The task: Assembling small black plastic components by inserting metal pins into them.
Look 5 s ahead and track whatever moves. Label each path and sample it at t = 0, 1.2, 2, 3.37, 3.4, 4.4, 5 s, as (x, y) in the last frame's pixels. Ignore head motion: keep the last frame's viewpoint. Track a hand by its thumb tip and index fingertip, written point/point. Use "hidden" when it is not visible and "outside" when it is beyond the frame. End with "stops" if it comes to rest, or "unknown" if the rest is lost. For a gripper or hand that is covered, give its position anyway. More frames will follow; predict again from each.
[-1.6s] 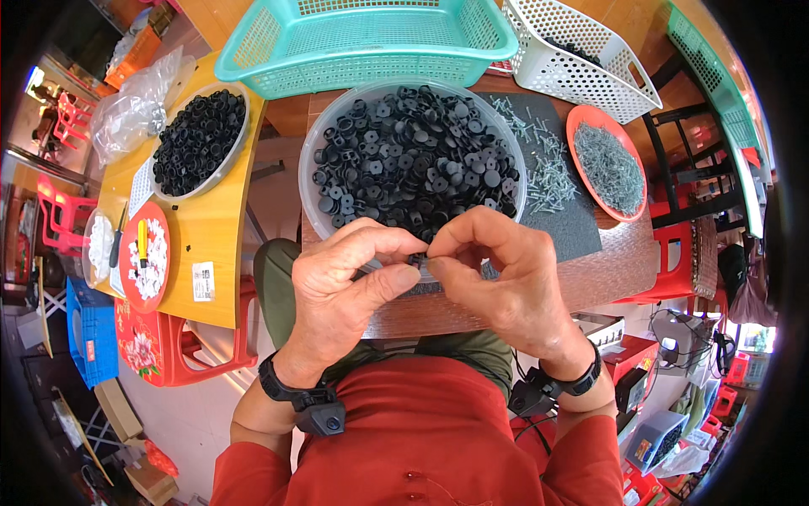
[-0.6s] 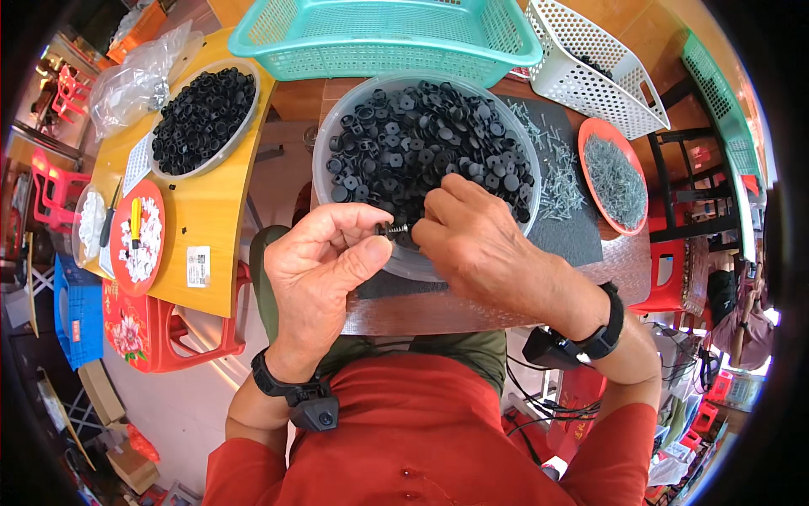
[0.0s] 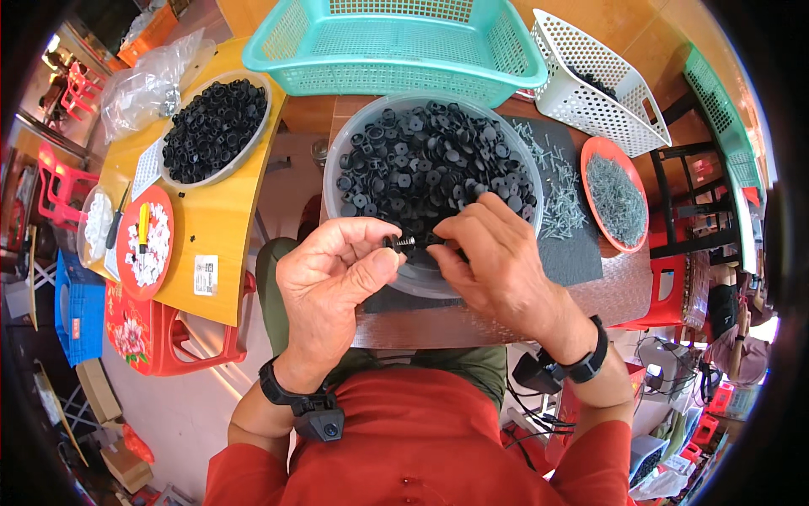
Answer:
small black plastic insert: (391, 242) (421, 239) (431, 251) (431, 256) (433, 256) (436, 263) (442, 261)
small ridged metal pin: (406, 242) (435, 239) hidden hidden hidden hidden hidden
round black plastic cap: (434, 239) (454, 237) (446, 244) (442, 252) (443, 253) (444, 262) (448, 261)
left hand: (395, 254)/(390, 231) (424, 251)/(415, 225) (432, 265)/(423, 242) (443, 275)/(436, 240) (445, 277)/(437, 241) (446, 286)/(437, 245) (454, 283)/(440, 253)
right hand: (443, 255)/(454, 245) (452, 255)/(454, 219) (461, 252)/(450, 220) (455, 254)/(452, 232) (455, 254)/(453, 232) (453, 258)/(455, 244) (457, 260)/(460, 248)

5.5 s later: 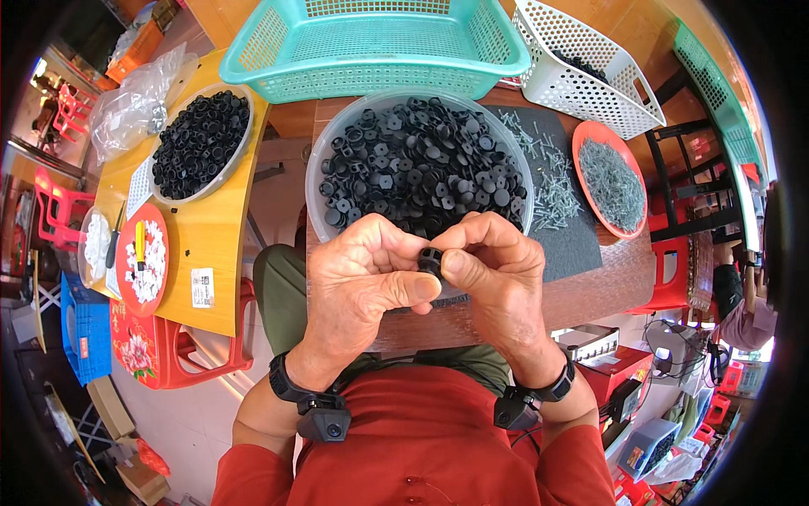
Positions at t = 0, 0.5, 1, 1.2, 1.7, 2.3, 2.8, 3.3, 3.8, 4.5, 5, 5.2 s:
small black plastic insert: hidden hidden hidden hidden hidden hidden hidden (405, 254) (420, 258) (417, 270) (423, 263) (423, 261)
left hand: (439, 285)/(417, 248) (444, 280)/(421, 247) (454, 268)/(421, 249) (447, 283)/(423, 264) (367, 244)/(354, 218) (414, 278)/(405, 267) (408, 268)/(398, 258) (397, 267)/(399, 249) (420, 270)/(414, 241) (406, 280)/(408, 250) (426, 283)/(418, 251) (419, 269)/(417, 237)
right hand: (443, 259)/(444, 247) (442, 257)/(445, 248) (455, 256)/(451, 244) (435, 288)/(441, 257) (576, 87)/(566, 90) (583, 46)/(592, 39) (533, 203)/(531, 187) (497, 255)/(496, 243) (440, 271)/(441, 254) (431, 280)/(444, 260) (441, 270)/(449, 259) (441, 270)/(449, 259)

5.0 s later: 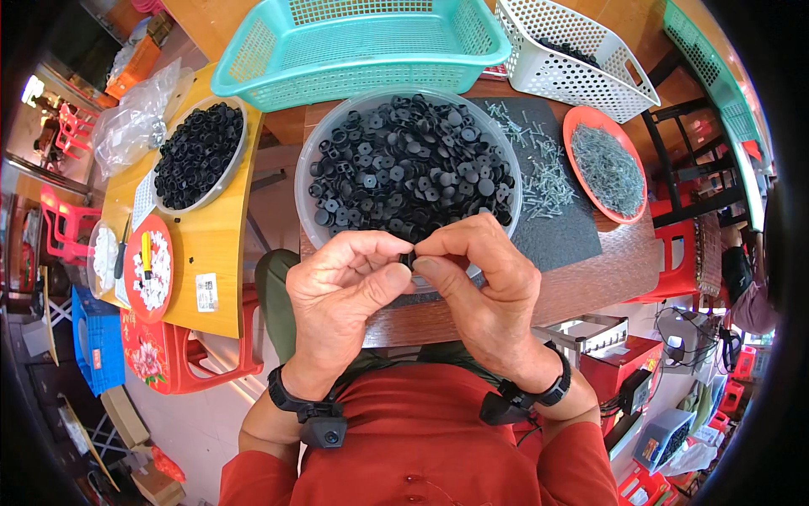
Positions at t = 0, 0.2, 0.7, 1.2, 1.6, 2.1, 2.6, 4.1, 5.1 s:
small black plastic insert: (407, 259) (407, 257) (391, 254) (402, 256) (403, 255) (414, 260) (408, 262) (368, 244) (374, 252)
small ridged metal pin: hidden hidden hidden hidden hidden (455, 255) (421, 263) (383, 243) (387, 250)
left hand: (410, 279)/(401, 248) (403, 265)/(401, 234) (394, 259)/(383, 240) (404, 261)/(392, 241) (405, 261)/(393, 241) (408, 272)/(409, 244) (412, 275)/(405, 243) (370, 254)/(365, 231) (378, 265)/(371, 237)
right hand: (427, 265)/(431, 254) (426, 265)/(431, 253) (555, 229)/(555, 220) (553, 234)/(554, 226) (558, 231)/(558, 227) (480, 262)/(481, 249) (449, 273)/(447, 263) (422, 241)/(426, 228) (403, 264)/(407, 232)

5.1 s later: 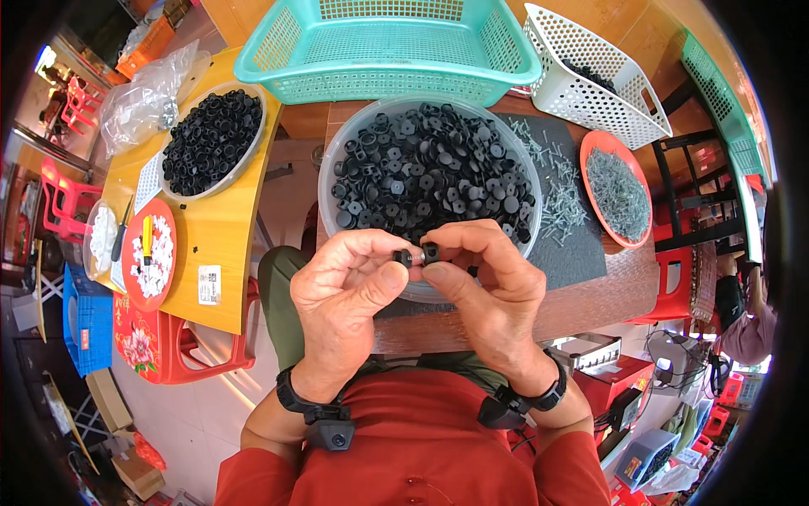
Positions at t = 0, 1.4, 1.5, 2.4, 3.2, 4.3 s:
small black plastic insert: (403, 258) (425, 261) (424, 261) (424, 258) (428, 260) (438, 261)
left hand: (408, 271)/(400, 243) (427, 275)/(412, 257) (427, 274)/(412, 256) (433, 280)/(419, 245) (439, 282)/(426, 242) (456, 284)/(433, 252)
right hand: (426, 271)/(435, 240) (440, 272)/(444, 233) (440, 272)/(444, 233) (444, 263)/(448, 234) (443, 269)/(447, 241) (450, 271)/(447, 247)

